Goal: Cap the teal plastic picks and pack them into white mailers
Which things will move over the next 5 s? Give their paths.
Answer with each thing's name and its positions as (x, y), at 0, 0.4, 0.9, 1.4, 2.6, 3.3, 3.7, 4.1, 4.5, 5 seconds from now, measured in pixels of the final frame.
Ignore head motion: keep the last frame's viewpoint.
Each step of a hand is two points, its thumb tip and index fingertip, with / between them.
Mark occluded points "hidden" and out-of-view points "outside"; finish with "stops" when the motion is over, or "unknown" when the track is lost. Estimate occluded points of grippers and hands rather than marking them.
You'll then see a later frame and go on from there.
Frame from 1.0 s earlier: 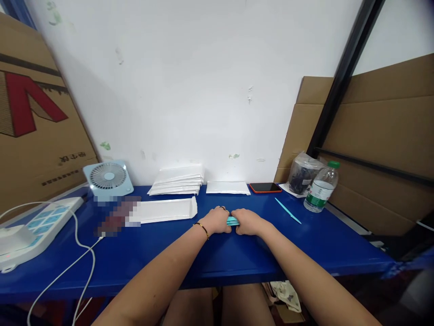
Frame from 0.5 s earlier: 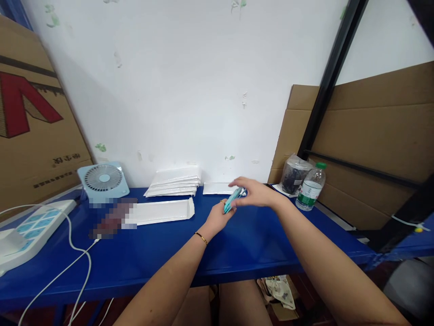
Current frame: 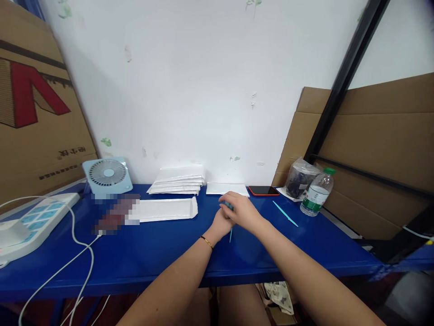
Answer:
bundle of teal plastic picks: (230, 215) (240, 219) (234, 216) (230, 227) hidden (224, 175) hidden hidden hidden hidden
white padded mailer: (163, 210) (163, 210) (163, 210) (163, 210) (209, 215) (219, 194) (220, 196) (227, 178) (224, 231) (224, 227)
left hand: (241, 217)/(239, 219) (234, 217)/(234, 214) (226, 217)/(224, 216) (221, 225)/(220, 223) (218, 222)/(225, 205) (230, 198)/(226, 180) (224, 185)/(225, 173) (226, 183)/(227, 180) (216, 285)/(226, 248) (222, 258)/(226, 260)
right hand: (223, 205)/(219, 203) (241, 235)/(242, 221) (241, 221)/(239, 216) (231, 235)/(235, 233) unknown

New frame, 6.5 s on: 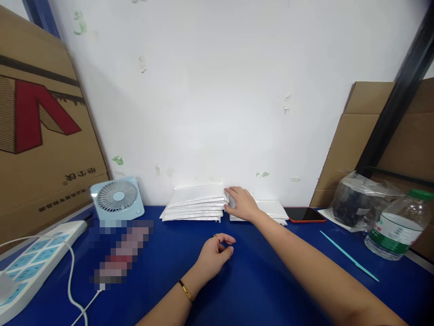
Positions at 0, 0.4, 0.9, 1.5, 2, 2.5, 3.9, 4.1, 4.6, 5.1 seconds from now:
white padded mailer: (198, 193) (201, 190) (226, 217) (242, 208) (218, 213) (239, 215) (204, 298) stops
bunch of teal plastic picks: hidden hidden hidden (285, 259) (289, 262) (293, 274) stops
left hand: (234, 249)/(234, 242) (226, 230)/(228, 225) (217, 206)/(225, 194) (254, 200)/(245, 189) (222, 202)/(216, 191) (253, 227)/(242, 189) (262, 263)/(253, 265) (263, 269)/(253, 266) (246, 239)/(245, 240) (247, 233)/(250, 231)
right hand: (230, 203)/(227, 191) (232, 182)/(225, 180) (258, 216)/(258, 220) (260, 225)/(260, 233) (287, 226)/(287, 237) (276, 231)/(277, 240) (289, 240)/(286, 239) (282, 259)/(277, 255) (291, 236)/(289, 236) (282, 246)/(283, 245)

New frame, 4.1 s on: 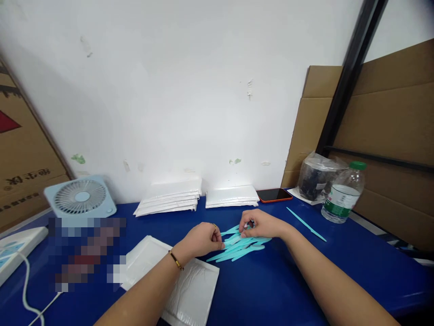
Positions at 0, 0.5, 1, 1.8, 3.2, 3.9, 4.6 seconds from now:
left hand: (227, 247)/(220, 246) (216, 223)/(216, 224) (216, 217)/(220, 216) (216, 223)/(214, 225) (214, 224)/(218, 221) (214, 223)/(217, 216) (220, 221)/(219, 226)
right hand: (244, 236)/(241, 233) (257, 216)/(257, 215) (247, 225)/(249, 224) (249, 217)/(251, 218) (255, 236)/(255, 232) (254, 219)/(255, 221) (246, 223)/(249, 223)

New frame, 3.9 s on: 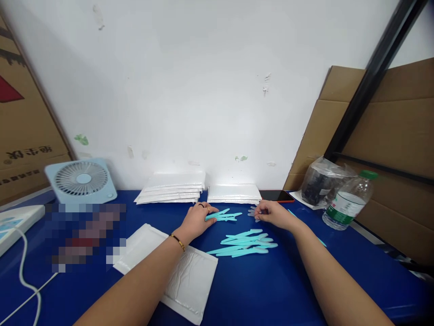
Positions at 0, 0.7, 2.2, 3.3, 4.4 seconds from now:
bunch of teal plastic picks: (245, 244) (245, 244) (245, 244) (245, 244) (226, 217)
left hand: (216, 217)/(219, 210) (222, 216)/(221, 221) (220, 213)/(222, 208) (218, 219)/(221, 214) (222, 222)/(222, 210)
right hand: (256, 217)/(257, 219) (249, 220)/(251, 220) (258, 239)/(258, 236) (263, 246)/(263, 240) (253, 223)/(253, 219)

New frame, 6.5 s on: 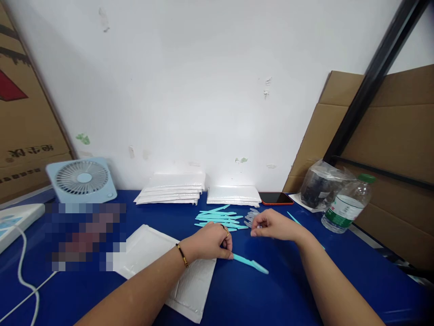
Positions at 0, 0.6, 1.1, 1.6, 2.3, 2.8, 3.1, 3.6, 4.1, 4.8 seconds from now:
bunch of teal plastic picks: (220, 219) (231, 224) (238, 239) (234, 246) stops
teal plastic pick: hidden hidden (214, 211) (220, 209) (223, 213) stops
teal plastic pick: hidden hidden hidden hidden hidden hidden hidden (222, 228) (228, 229) (232, 226)
left hand: (236, 261)/(231, 255) (233, 236)/(229, 220) (242, 260)/(242, 230) (223, 222)/(221, 211) (212, 216)/(217, 215) (217, 217)/(222, 217) (217, 216)/(221, 216) (216, 216)/(220, 217) (221, 227)/(218, 229) (219, 222)/(216, 228)
right hand: (253, 235)/(256, 236) (261, 233)/(265, 235) (255, 211)/(251, 212) (257, 209)/(251, 206) (249, 204)/(252, 208) (243, 206)/(247, 211) (248, 203)/(252, 209) (250, 209)/(252, 215) (257, 227)/(256, 227) (250, 228)/(248, 229)

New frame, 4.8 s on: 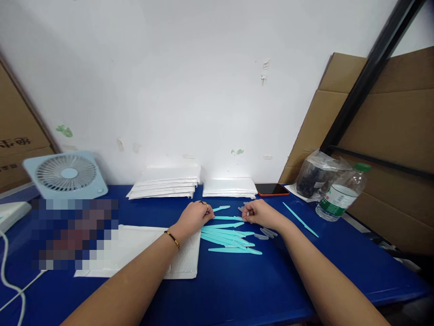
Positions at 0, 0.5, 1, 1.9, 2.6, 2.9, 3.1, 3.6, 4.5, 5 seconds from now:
left hand: (215, 214)/(211, 221) (220, 225)/(217, 225) (218, 222)/(215, 223) (219, 228)/(218, 232) (221, 219)/(216, 223) (220, 215)/(218, 214) (222, 230)/(218, 226) (217, 215)/(215, 220) (217, 209)/(213, 216) (217, 211)/(216, 212)
right hand: (246, 219)/(244, 221) (247, 212)/(244, 214) (240, 221)/(239, 218) (265, 241)/(263, 236) (248, 229)/(248, 226) (245, 218)/(245, 215) (268, 235)/(265, 230) (250, 207)/(248, 203) (252, 207)/(250, 203) (252, 211)/(249, 208)

